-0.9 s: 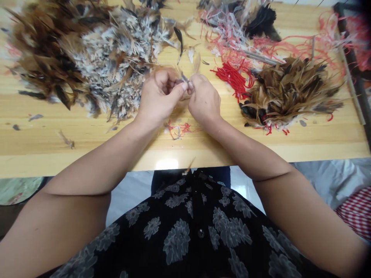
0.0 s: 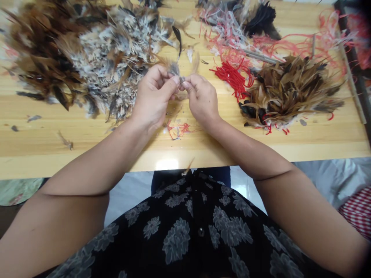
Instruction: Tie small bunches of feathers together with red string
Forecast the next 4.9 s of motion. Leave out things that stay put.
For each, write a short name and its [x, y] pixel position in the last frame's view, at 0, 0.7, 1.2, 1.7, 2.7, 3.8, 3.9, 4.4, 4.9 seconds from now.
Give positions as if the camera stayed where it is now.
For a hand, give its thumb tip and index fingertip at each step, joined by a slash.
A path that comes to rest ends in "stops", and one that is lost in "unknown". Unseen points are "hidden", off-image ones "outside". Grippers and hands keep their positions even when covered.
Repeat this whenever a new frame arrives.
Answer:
small bunch of brown and grey feathers: [174, 71] [171, 71] [191, 61] [187, 67] [203, 55] [184, 73] [183, 73] [180, 80] [208, 51]
small pale brown feather: hidden hidden [180, 96] [180, 96] [187, 97] [177, 87] [177, 87] hidden hidden
left hand: [184, 73]/[167, 82] [186, 79]/[167, 84] [176, 85]/[172, 84] [172, 76]/[178, 84] [181, 92]/[179, 87] [176, 91]/[173, 90] [174, 91]/[172, 90] [174, 84]/[179, 85] [197, 101]/[194, 101]
right hand: [180, 81]/[179, 93] [170, 85]/[177, 97] [188, 73]/[191, 83] [185, 78]/[186, 88] [196, 66]/[198, 78] [183, 84]/[191, 94] [184, 86]/[190, 95] [182, 90]/[189, 95] [201, 65]/[202, 74]

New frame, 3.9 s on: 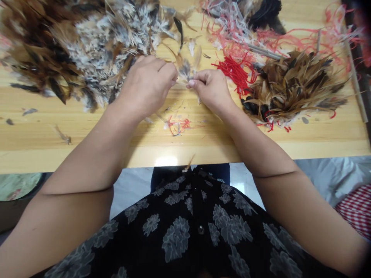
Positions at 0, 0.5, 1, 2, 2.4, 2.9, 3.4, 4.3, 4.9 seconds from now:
small bunch of brown and grey feathers: [184, 67] [181, 74] [211, 44] [192, 58] [185, 67] [182, 70] [218, 42] [208, 45] [196, 57]
tan feather with pale downy base: [198, 57] [198, 57] [198, 57] [198, 57] [198, 57] [198, 57] [198, 57] [190, 61] [179, 57]
slim dark brown feather: hidden hidden [201, 91] [165, 60] [168, 70] hidden hidden hidden hidden
left hand: [175, 86]/[173, 85] [175, 79]/[180, 80] [199, 97]/[195, 97] [180, 64]/[165, 72] [184, 71]/[170, 70] [188, 73]/[172, 74] [184, 74]/[172, 77] [182, 69]/[170, 67] [192, 63]/[175, 67]
right hand: [185, 81]/[191, 90] [184, 85]/[190, 91] [203, 59]/[204, 68] [179, 69]/[189, 81] [177, 77]/[182, 86] [172, 82]/[180, 89] [209, 54]/[209, 65] [203, 59]/[200, 68] [190, 70]/[193, 76]

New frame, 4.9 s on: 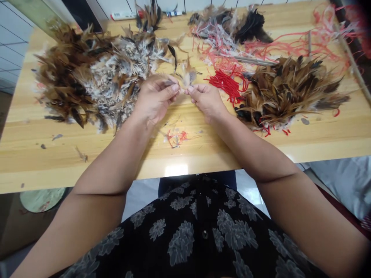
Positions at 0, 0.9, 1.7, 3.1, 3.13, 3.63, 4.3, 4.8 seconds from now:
small bunch of brown and grey feathers: [187, 76] [178, 88] [186, 75] [189, 75] [189, 74] [190, 71] [184, 75] [183, 77]
wispy brown feather: hidden hidden hidden [168, 84] [168, 84] [175, 94] [179, 94] [179, 97]
left hand: [183, 83]/[170, 87] [181, 98]/[173, 92] [188, 86]/[176, 91] [173, 89]/[161, 92] [173, 89]/[162, 92] [179, 74]/[166, 82] [185, 82]/[165, 78] [185, 86]/[164, 79]
right hand: [185, 87]/[186, 93] [175, 98]/[179, 104] [188, 90]/[187, 97] [189, 87]/[187, 95] [189, 87]/[187, 96] [186, 84]/[183, 93] [183, 90]/[183, 98] [179, 89]/[182, 97]

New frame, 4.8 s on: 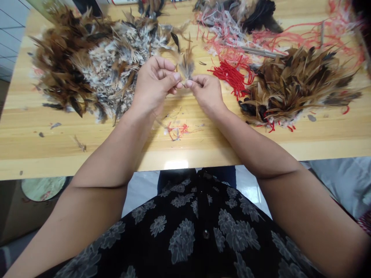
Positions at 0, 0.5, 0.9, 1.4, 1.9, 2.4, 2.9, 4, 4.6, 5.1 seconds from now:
small bunch of brown and grey feathers: [187, 66] [185, 69] [188, 65] [190, 64] [188, 65] [187, 65] [184, 68] [182, 66] [176, 65] [177, 66]
light brown feather: hidden hidden [162, 87] [162, 88] [176, 86] hidden hidden hidden hidden hidden
left hand: [188, 76]/[167, 68] [189, 77]/[167, 69] [167, 68]/[151, 58] [171, 103]/[160, 99] [172, 92]/[165, 88] [190, 90]/[177, 89] [200, 87]/[176, 89] [190, 82]/[171, 85] [190, 78]/[172, 84] [189, 83]/[171, 85]
right hand: [181, 81]/[184, 89] [173, 83]/[181, 92] [184, 81]/[187, 88] [185, 78]/[188, 87] [184, 79]/[187, 88] [185, 81]/[189, 89] [180, 84]/[189, 92] [178, 84]/[187, 92] [173, 86]/[182, 94] [166, 86]/[182, 94]

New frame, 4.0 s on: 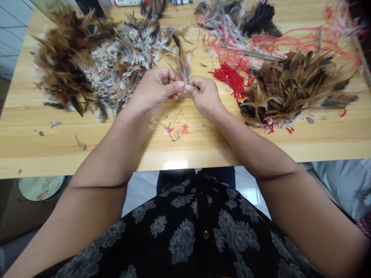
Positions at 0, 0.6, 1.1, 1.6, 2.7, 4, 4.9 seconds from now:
small bunch of brown and grey feathers: [183, 67] [177, 66] [178, 67] [179, 66] [202, 51] [201, 60] [198, 64]
left hand: [190, 84]/[171, 86] [191, 79]/[173, 85] [190, 84]/[172, 86] [192, 82]/[174, 85] [178, 64]/[170, 61] [124, 69]/[108, 75] [160, 74]/[148, 85]
right hand: [179, 85]/[188, 93] [174, 87]/[183, 95] [167, 87]/[182, 95] unknown

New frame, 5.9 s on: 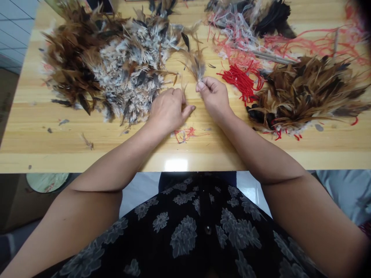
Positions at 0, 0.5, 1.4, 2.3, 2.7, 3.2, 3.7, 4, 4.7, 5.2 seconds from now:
small bunch of brown and grey feathers: [198, 66] [197, 66] [187, 76] [185, 78] [183, 79] [179, 78] [192, 69] [197, 65] [192, 69] [186, 75]
curved golden brown feather: [183, 86] [180, 94] [174, 71] hidden hidden hidden hidden hidden hidden hidden
narrow brown feather: hidden [187, 92] [187, 92] [187, 92] [187, 92] [187, 92] [187, 92] [188, 91] [175, 70] hidden
left hand: [190, 109]/[183, 105] [181, 93]/[172, 95] [189, 89]/[176, 93] [194, 91]/[175, 92] [193, 89]/[174, 94] [190, 90]/[171, 94] [179, 86]/[163, 83] [184, 97]/[170, 90] [190, 84]/[170, 88] [193, 87]/[173, 92]
right hand: [192, 81]/[197, 92] [191, 81]/[197, 92] [180, 89]/[188, 99] [174, 92]/[187, 102] [183, 94]/[186, 104] [169, 95]/[182, 102] [179, 79]/[192, 95] [184, 73]/[195, 90] [182, 83]/[189, 95] [171, 88]/[188, 99]

